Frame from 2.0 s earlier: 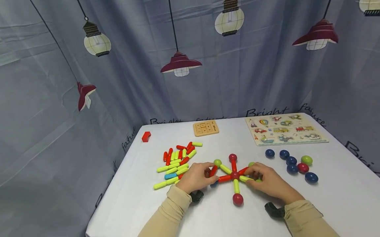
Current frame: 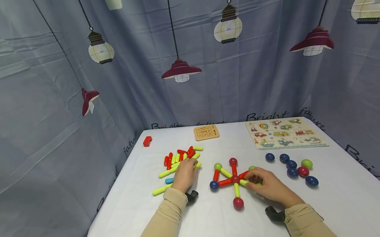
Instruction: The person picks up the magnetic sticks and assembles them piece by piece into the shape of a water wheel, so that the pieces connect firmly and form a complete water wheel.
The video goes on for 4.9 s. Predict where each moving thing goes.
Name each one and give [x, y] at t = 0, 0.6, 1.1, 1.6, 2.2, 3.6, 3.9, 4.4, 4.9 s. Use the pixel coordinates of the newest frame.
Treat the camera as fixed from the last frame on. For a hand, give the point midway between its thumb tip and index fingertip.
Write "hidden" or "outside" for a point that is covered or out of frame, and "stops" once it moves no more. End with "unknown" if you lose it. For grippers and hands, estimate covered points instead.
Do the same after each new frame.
red magnetic stick: [216, 176] [216, 176] [216, 176] [216, 176] [215, 181] [213, 189] stops
yellow-green magnetic stick: [195, 165] [223, 161] [225, 161] [227, 164] [223, 166] [215, 171] stops
left hand: [203, 167] [229, 163] [229, 160] [230, 164] [223, 168] [193, 162] stops

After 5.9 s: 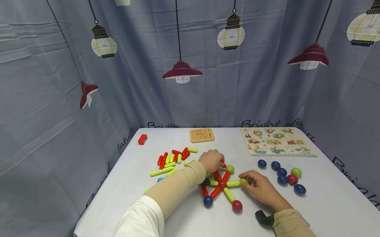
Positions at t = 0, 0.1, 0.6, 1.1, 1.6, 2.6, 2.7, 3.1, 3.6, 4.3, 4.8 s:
red magnetic stick: [205, 191] [205, 191] [205, 191] [207, 196] [213, 202] [219, 208] [219, 208] [219, 208] [219, 208] [219, 208] [229, 205]
yellow-green magnetic stick: hidden hidden hidden hidden [203, 185] [202, 193] [202, 193] [202, 193] [202, 193] [202, 193] [207, 199]
red magnetic stick: [222, 165] [225, 166] [224, 169] [221, 170] [212, 170] [206, 176] [206, 176] [206, 176] [206, 176] [203, 179] [201, 182]
yellow-green magnetic stick: [192, 150] [192, 150] [192, 150] [192, 150] [192, 150] [194, 151] [194, 151] [195, 154] [222, 164] [224, 171] [214, 169]
left hand: [227, 166] [229, 167] [226, 173] [223, 173] [213, 173] [197, 154] [197, 154] [197, 155] [226, 168] [228, 173] [215, 170]
right hand: [243, 182] [243, 182] [244, 182] [244, 181] [245, 192] [243, 187] stops

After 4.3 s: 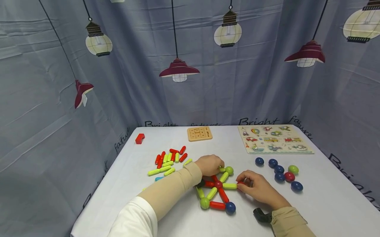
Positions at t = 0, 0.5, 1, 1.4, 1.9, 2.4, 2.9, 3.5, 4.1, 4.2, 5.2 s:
red magnetic stick: [217, 205] [227, 203] [241, 194] [241, 194] [241, 194] [241, 194] [241, 194] [242, 185] [237, 182] stops
yellow-green magnetic stick: [200, 192] [205, 198] [226, 206] [226, 206] [226, 206] [226, 206] [228, 208] [235, 202] stops
red magnetic stick: [201, 178] [198, 181] [206, 196] [206, 196] [206, 196] [206, 196] [207, 201] [213, 201] stops
yellow-green magnetic stick: [221, 169] [211, 168] [204, 177] [204, 178] [204, 178] [204, 178] [203, 182] [203, 183] [199, 185] stops
red magnetic stick: [183, 157] [183, 157] [183, 157] [187, 158] [202, 156] [215, 165] [217, 171] [212, 169] [207, 171] [207, 171] hidden
yellow-green magnetic stick: [188, 163] [188, 163] [188, 163] [188, 163] [188, 163] hidden hidden [195, 165] [200, 161] [205, 157] [226, 169]
left hand: [226, 171] [212, 168] [183, 157] [188, 161] [205, 158] [218, 168] [220, 172] [199, 168] [204, 163] [210, 159] [229, 171]
right hand: [241, 184] [243, 183] [244, 182] [244, 183] [244, 182] [243, 182] [243, 182] [244, 174] [239, 180] stops

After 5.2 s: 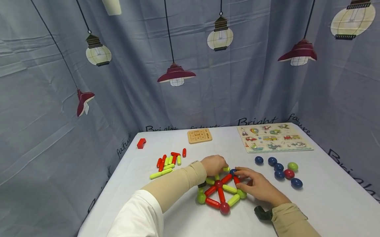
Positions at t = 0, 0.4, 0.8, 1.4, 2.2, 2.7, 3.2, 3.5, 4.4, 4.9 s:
red magnetic stick: [237, 182] [237, 182] [236, 181] [231, 173] stops
yellow-green magnetic stick: [234, 200] [234, 200] [234, 199] [236, 191] stops
red magnetic stick: [213, 203] [213, 203] [214, 203] [221, 202] stops
yellow-green magnetic stick: [225, 169] [225, 171] [223, 170] [214, 167] stops
yellow-green magnetic stick: hidden hidden hidden hidden hidden hidden [179, 170] [180, 166] [217, 176] [217, 178]
left hand: [229, 171] [227, 174] [226, 171] [191, 166] [184, 167] [184, 169] [186, 170] [186, 166] [223, 177] [219, 174]
right hand: [239, 180] [239, 180] [238, 183] [241, 180] [241, 180] [241, 181] [241, 181] [241, 182] [241, 180] [250, 173]

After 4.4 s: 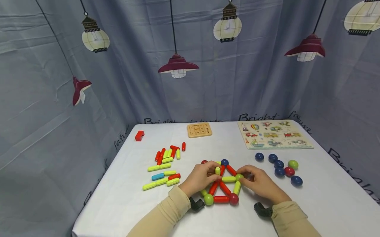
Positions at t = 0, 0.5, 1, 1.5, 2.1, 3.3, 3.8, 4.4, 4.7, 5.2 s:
dark blue magnetic ball: [280, 172] [280, 172] [280, 174] [276, 173] [242, 159] [219, 165] stops
yellow-green magnetic stick: hidden hidden hidden hidden hidden hidden hidden [170, 158] [168, 158] [189, 159]
left hand: [224, 173] [220, 170] [201, 176] [201, 178] [202, 178] [180, 166] [183, 161] [185, 165] [184, 165] [194, 159]
right hand: [242, 177] [251, 170] [285, 176] [279, 176] [245, 162] [244, 179] stops

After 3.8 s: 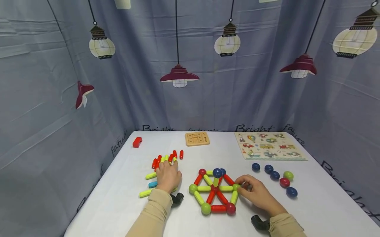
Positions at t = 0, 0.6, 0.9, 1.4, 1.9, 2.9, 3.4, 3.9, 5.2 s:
yellow-green magnetic stick: hidden [169, 163] [168, 163] [188, 165] [183, 168] [195, 179] stops
yellow-green magnetic stick: hidden hidden hidden hidden hidden [168, 163] [178, 162] [188, 162] [205, 172]
left hand: [181, 168] [183, 172] [182, 171] [193, 165] [190, 168] [199, 171] [187, 173] [192, 166] [206, 178]
right hand: [240, 187] [240, 186] [240, 186] [240, 186] [240, 186] [240, 185] [240, 185] [240, 185] [237, 177]

